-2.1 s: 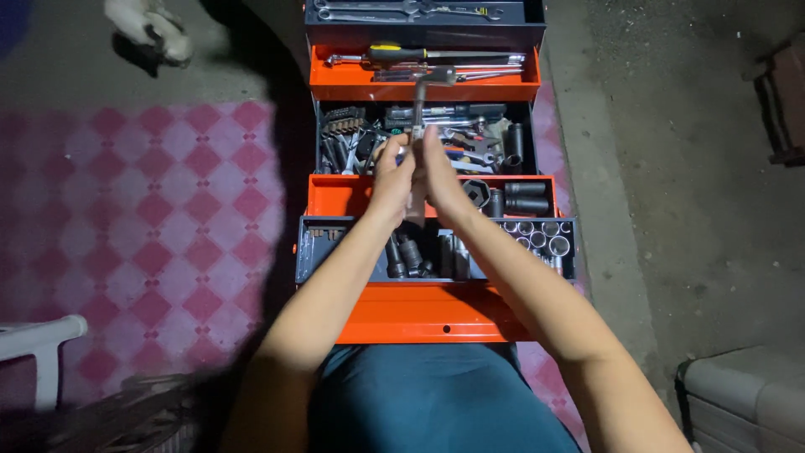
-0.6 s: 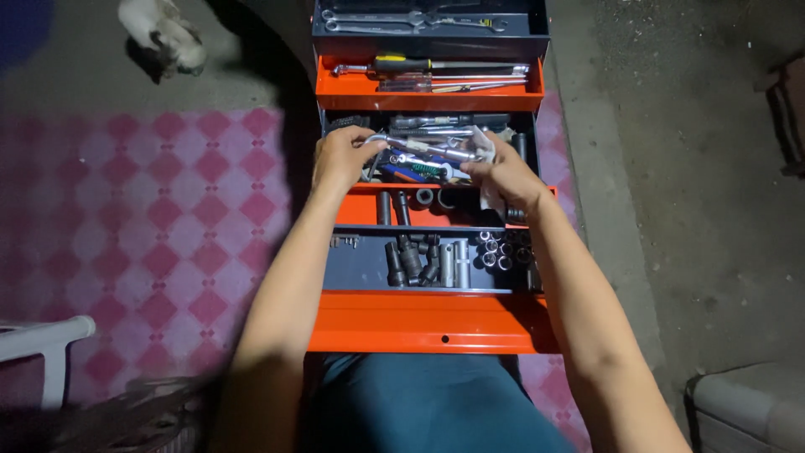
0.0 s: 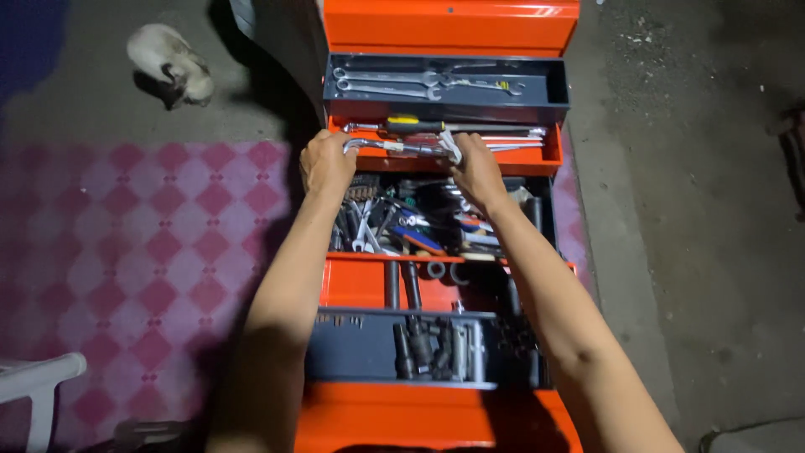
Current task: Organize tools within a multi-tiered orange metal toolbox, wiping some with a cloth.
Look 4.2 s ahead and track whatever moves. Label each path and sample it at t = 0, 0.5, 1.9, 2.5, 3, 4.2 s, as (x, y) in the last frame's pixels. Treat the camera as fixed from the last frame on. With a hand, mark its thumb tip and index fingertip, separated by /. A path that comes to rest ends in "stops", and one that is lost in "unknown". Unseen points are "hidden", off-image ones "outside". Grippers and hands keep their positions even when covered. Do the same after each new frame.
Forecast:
L-shaped chrome socket wrench: (395, 147) (389, 100) (384, 103) (385, 106) (400, 109) hidden
white cloth: (450, 146) (430, 121) (444, 126) (444, 122) (438, 129) (474, 121)
left hand: (357, 147)/(351, 138) (349, 125)/(343, 116) (351, 129)/(345, 124) (349, 123)/(345, 123) (386, 128)/(386, 128) (381, 139)/(380, 143)
right hand: (446, 164)/(451, 148) (421, 140)/(434, 120) (449, 138)/(447, 128) (429, 139)/(449, 128) (451, 137)/(446, 127) (487, 138)/(482, 124)

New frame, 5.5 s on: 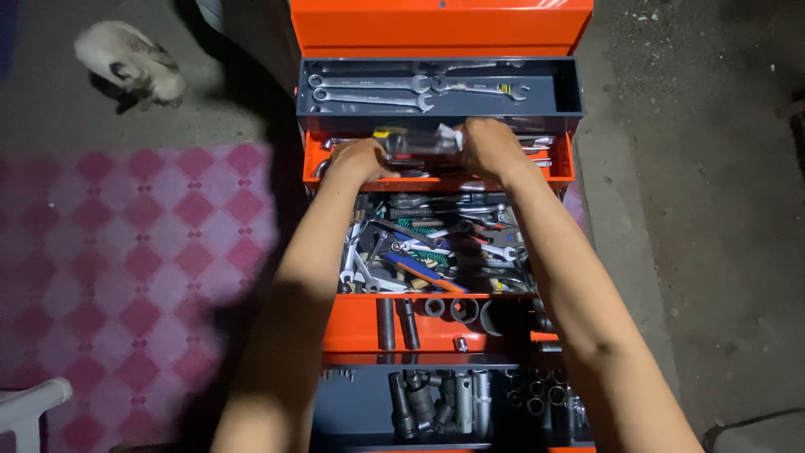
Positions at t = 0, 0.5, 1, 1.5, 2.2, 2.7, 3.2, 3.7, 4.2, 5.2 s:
L-shaped chrome socket wrench: (327, 164) (358, 171) stops
white cloth: (449, 137) (448, 156) (424, 136) (428, 83) (574, 66) (562, 88) (523, 90) (523, 82) (534, 46) (496, 161)
clear-handled screwdriver: (425, 142) (426, 170) (402, 143) (401, 128) (596, 73) (565, 59) (527, 59) (531, 52) (594, 52) (496, 170)
long clear-handled screwdriver: hidden hidden hidden (408, 171) (521, 172) (515, 173) (507, 175) (530, 182) (592, 192) (592, 192)
left hand: (396, 178)/(380, 162) (381, 174)/(382, 167) (398, 136)/(401, 135) (414, 109)/(414, 90) (436, 109)/(438, 92) (466, 164)/(468, 155) (468, 172)/(469, 167) (479, 171)/(492, 159) (462, 119)/(462, 102) (430, 165)/(440, 163)
right hand: (469, 149)/(464, 137) (457, 170)/(456, 150) (436, 152)/(439, 137) (448, 108)/(450, 90) (523, 69)/(569, 55) (526, 103)/(551, 85) (495, 103)/(515, 93) (493, 95)/(513, 82) (510, 51)/(538, 32) (510, 184)/(516, 157)

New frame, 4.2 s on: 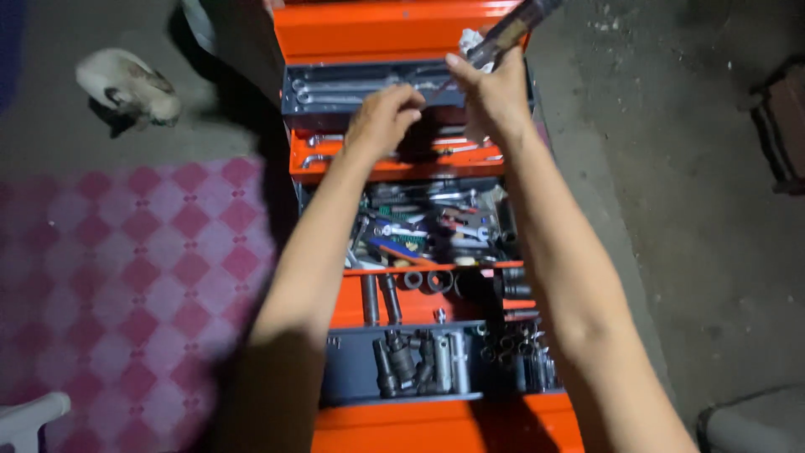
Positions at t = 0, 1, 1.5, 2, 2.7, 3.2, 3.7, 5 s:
white cloth: (473, 48) (463, 158) (461, 156) (505, 170) (468, 164) (486, 127) (512, 74) (482, 135)
clear-handled screwdriver: (497, 42) (450, 156) (443, 155) (462, 152) (490, 147) stops
yellow and black striped screwdriver: (426, 161) (426, 161) (426, 161) (426, 161) (402, 152) (411, 136) (469, 103) (439, 108)
left hand: (419, 116)/(418, 101) (401, 163)/(411, 161) (394, 167)/(395, 159) (354, 162)/(351, 158) (389, 176)/(380, 162) (380, 174)/(374, 159) (396, 159)/(398, 155) (393, 109)/(395, 103)
right hand: (451, 53)/(476, 36) (477, 179)/(481, 153) (473, 154)/(471, 147) (436, 155)/(453, 152) (405, 162)/(407, 156) (412, 149)/(417, 137) (498, 73)/(511, 55) (483, 110)/(479, 110)

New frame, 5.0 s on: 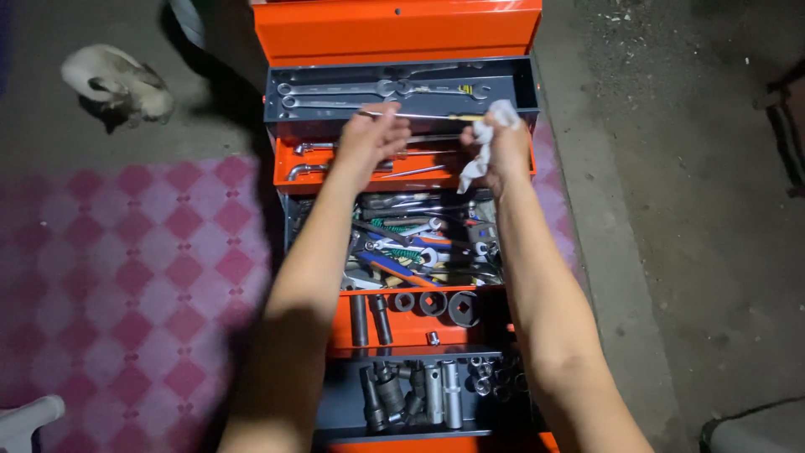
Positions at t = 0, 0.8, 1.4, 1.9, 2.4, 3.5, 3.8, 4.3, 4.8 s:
white cloth: (488, 138) (487, 173) (490, 165) (424, 145) (485, 101) (470, 175) (462, 171) (505, 174) (548, 178)
yellow and black striped screwdriver: (443, 117) (400, 130) (397, 124) (393, 118) (379, 92) (403, 136) (408, 138) (402, 150) (393, 145)
red-handled screwdriver: hidden (391, 159) (401, 155) (405, 136) (505, 78) (500, 145) (490, 147) (469, 154) (464, 149)
left hand: (394, 113)/(397, 105) (336, 122)/(350, 126) (336, 121)/(350, 122) (321, 116)/(340, 121) (296, 94)/(320, 97) (335, 126)/(353, 129) (339, 118)/(356, 125) (336, 126)/(353, 133) (327, 124)/(344, 132)
right hand: (489, 113)/(485, 113) (415, 155)/(434, 151) (422, 157)/(426, 156) (430, 145)/(425, 131) (470, 89)/(540, 56) (481, 143)/(552, 140) (463, 144)/(514, 138) (495, 152)/(502, 132) (492, 144)/(492, 144)

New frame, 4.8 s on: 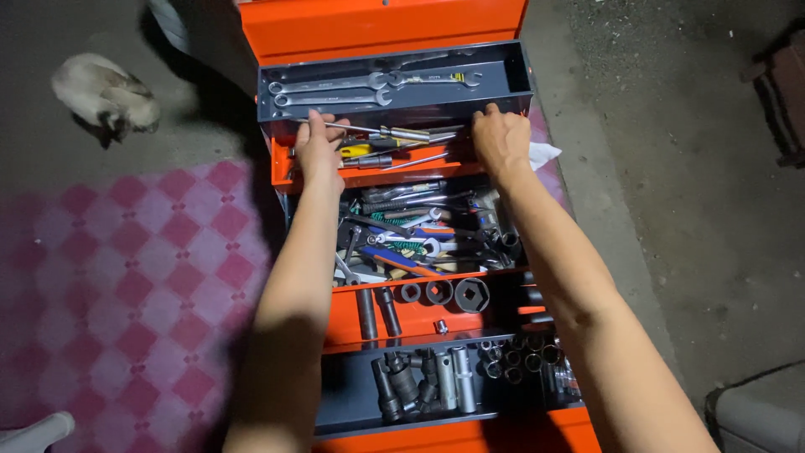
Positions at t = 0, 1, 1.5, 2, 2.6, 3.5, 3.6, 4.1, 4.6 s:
white cloth: (542, 155) (462, 151) (513, 151) (560, 151) (553, 150) (561, 169) (561, 168) (559, 161) (558, 154)
yellow and black striped screwdriver: (384, 131) (405, 117) (445, 129) (445, 130) (445, 129) (458, 128) (460, 126) (452, 128) (446, 130)
left hand: (315, 112)/(332, 120) (335, 111)/(334, 115) (400, 150)/(393, 146) (407, 156)/(401, 152) (396, 138)/(397, 134) (422, 152)/(414, 141) (421, 153)/(412, 145) (414, 154)/(414, 143) (405, 139)/(410, 136)
right hand: (483, 124)/(483, 124) (438, 118)/(435, 112) (483, 139)/(487, 123) (496, 125)/(488, 112) (482, 149)/(486, 118) (501, 137)/(506, 132) (504, 138)/(507, 131) (485, 151)/(475, 137) (490, 121)/(485, 115)

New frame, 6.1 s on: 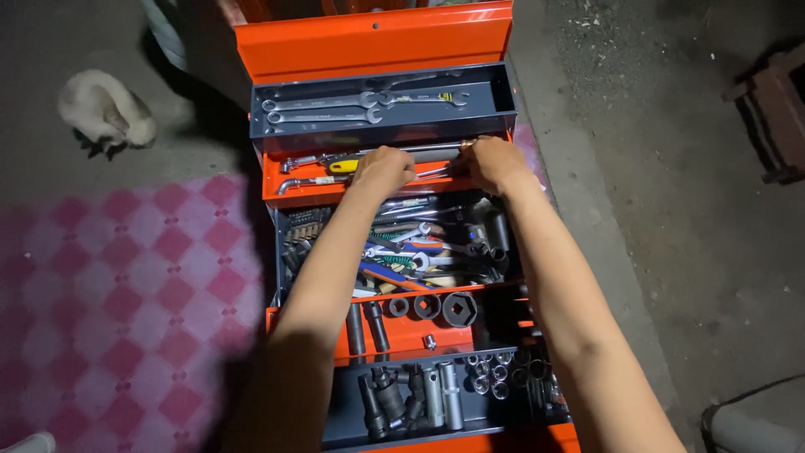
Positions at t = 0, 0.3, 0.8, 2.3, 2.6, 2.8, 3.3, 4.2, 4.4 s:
white cloth: hidden hidden (564, 174) (411, 200) (399, 252) (409, 279) (477, 264) (460, 257) (457, 256)
left hand: (414, 175)/(410, 171) (415, 176)/(409, 168) (412, 151)/(403, 149) (405, 229)/(403, 191) (384, 249)/(383, 231) (376, 269)/(371, 259) (349, 249)/(344, 243) (357, 231)/(356, 221) (367, 240)/(365, 224)
right hand: (467, 168)/(458, 163) (480, 173)/(466, 154) (487, 154)/(487, 134) (401, 210)/(414, 183) (408, 243)/(417, 219) (435, 260)/(424, 238) (468, 223)/(477, 208) (436, 230)/(428, 207) (435, 233)/(428, 210)

